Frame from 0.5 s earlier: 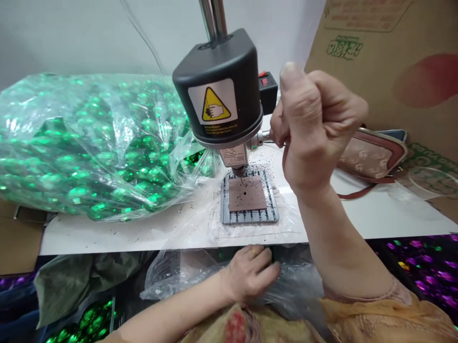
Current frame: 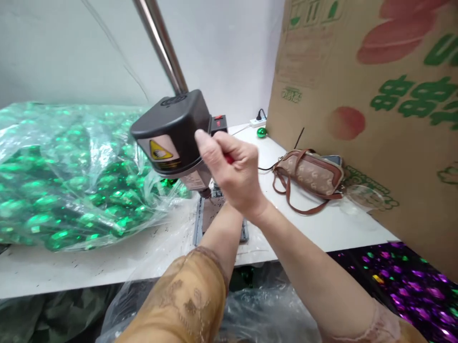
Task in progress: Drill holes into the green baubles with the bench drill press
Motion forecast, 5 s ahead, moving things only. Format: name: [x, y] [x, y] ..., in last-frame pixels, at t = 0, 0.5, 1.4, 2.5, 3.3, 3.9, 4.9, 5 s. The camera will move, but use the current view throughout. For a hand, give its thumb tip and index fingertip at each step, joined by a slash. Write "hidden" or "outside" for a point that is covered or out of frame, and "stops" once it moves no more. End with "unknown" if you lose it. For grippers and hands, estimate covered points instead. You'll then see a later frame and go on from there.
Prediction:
shiny green bauble: hidden hidden [199, 212] [215, 206] [218, 209] [218, 211] [213, 249] [226, 293]
metal drill press lever with red grip: [228, 158] [225, 156] [204, 171] [203, 172] [204, 175] [213, 177] [196, 176] [199, 177]
right hand: [189, 133]/[226, 167] [184, 137]/[220, 166] [196, 137]/[218, 175] [201, 137]/[217, 175] [205, 159]/[227, 191] [215, 186]/[237, 206] [185, 121]/[217, 157] [190, 123]/[217, 157]

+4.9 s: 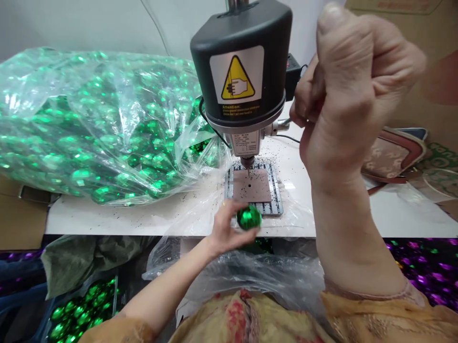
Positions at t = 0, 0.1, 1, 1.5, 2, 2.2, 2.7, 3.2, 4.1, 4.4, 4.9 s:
shiny green bauble: [248, 218] [256, 257] hidden hidden hidden hidden hidden hidden hidden hidden hidden
shiny green bauble: hidden hidden hidden [210, 142] [230, 177] [235, 179] [244, 176] [246, 178] [250, 180] stops
metal drill press lever with red grip: [290, 121] [292, 124] [291, 120] [293, 120] [295, 117] [293, 119] [298, 118] [299, 120] [292, 122] [287, 130] [286, 135]
left hand: [258, 227]/[249, 207] [261, 265]/[261, 246] unknown

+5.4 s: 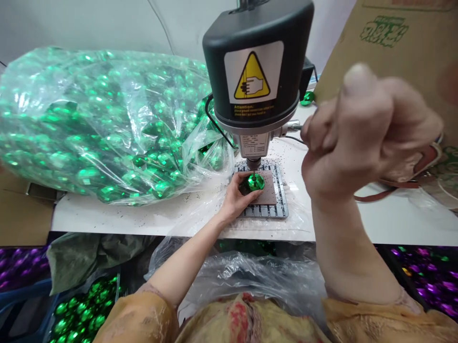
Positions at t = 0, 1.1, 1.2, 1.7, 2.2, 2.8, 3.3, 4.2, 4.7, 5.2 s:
shiny green bauble: hidden hidden hidden [221, 156] [239, 175] [251, 177] [256, 183] [256, 182] [256, 182] [262, 241]
metal drill press lever with red grip: [301, 125] [300, 121] [300, 122] [305, 123] [304, 124] [310, 123] [310, 123] [302, 135] [299, 138] [307, 125]
left hand: [263, 190]/[252, 174] [210, 141]/[213, 130] [212, 141]/[216, 130] [219, 152]/[220, 144] [242, 178]/[234, 167] [254, 186]/[246, 169] [261, 192]/[254, 175] [262, 193]/[253, 174] [262, 193]/[253, 175] [271, 251]/[267, 234]
right hand: [360, 120]/[327, 153] [375, 12]/[332, 107] [376, 11]/[333, 106] [375, 30]/[339, 120] [382, 22]/[339, 121] unknown

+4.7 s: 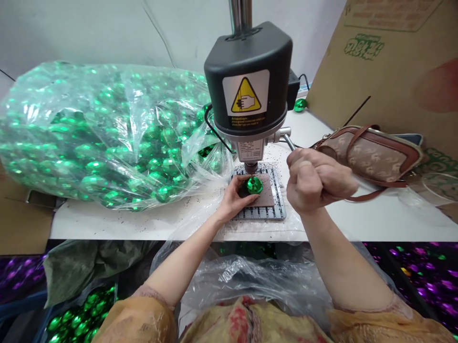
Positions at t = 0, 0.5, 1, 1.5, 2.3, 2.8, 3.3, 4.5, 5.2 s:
shiny green bauble: [254, 185] [261, 242] hidden hidden hidden hidden hidden hidden hidden
shiny green bauble: hidden hidden hidden hidden [232, 182] [231, 186] [244, 178] [254, 185] [254, 184]
metal drill press lever with red grip: [290, 143] [293, 132] [291, 131] [293, 130] [294, 133] [293, 132] [295, 133] [294, 136] [290, 141]
left hand: [260, 195]/[251, 178] [270, 252]/[266, 234] [209, 155]/[215, 148] [212, 150]/[213, 140] [236, 191]/[240, 180] [235, 191]/[237, 181] [240, 176]/[241, 171] [257, 193]/[250, 177] [258, 193]/[251, 177]
right hand: [297, 166]/[313, 187] [333, 49]/[325, 121] [331, 57]/[320, 124] [335, 59]/[322, 128] [333, 69]/[322, 134] [337, 75]/[321, 135] [339, 76]/[323, 137] [329, 99]/[326, 150] [309, 152]/[320, 179]

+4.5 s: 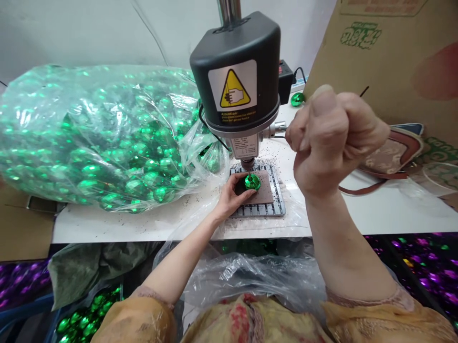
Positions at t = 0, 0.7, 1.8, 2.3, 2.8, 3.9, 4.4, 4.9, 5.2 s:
shiny green bauble: [252, 182] [252, 181] [265, 249] hidden hidden hidden hidden hidden hidden
shiny green bauble: hidden hidden hidden hidden hidden [244, 178] [251, 183] stops
left hand: [256, 190]/[247, 175] [256, 191]/[248, 175] [271, 262]/[270, 242] [212, 150]/[214, 149] [209, 151]/[208, 137] [249, 185]/[241, 172] [257, 192]/[248, 175] stops
right hand: [319, 90]/[320, 143] [303, 147]/[316, 173] [316, 35]/[315, 112] [323, 40]/[314, 115] [324, 45]/[312, 119] [325, 54]/[317, 127] [325, 57]/[319, 128] [314, 107]/[319, 155] [310, 132]/[317, 164]

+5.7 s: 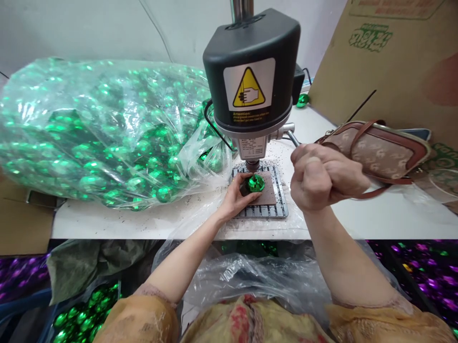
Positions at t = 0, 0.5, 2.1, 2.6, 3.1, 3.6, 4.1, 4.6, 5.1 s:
shiny green bauble: [256, 183] [253, 206] hidden hidden hidden hidden hidden hidden hidden
shiny green bauble: hidden hidden hidden [212, 149] [243, 177] [250, 179] [254, 183] stops
metal drill press lever with red grip: [294, 140] [295, 126] [303, 127] [308, 128] [304, 128] [305, 127] [302, 129] [296, 135] [294, 135]
left hand: [262, 192]/[253, 175] [264, 218]/[255, 199] [210, 163]/[214, 156] [216, 154]/[220, 143] [243, 177]/[237, 169] [251, 181]/[245, 172] [259, 192]/[253, 176] stops

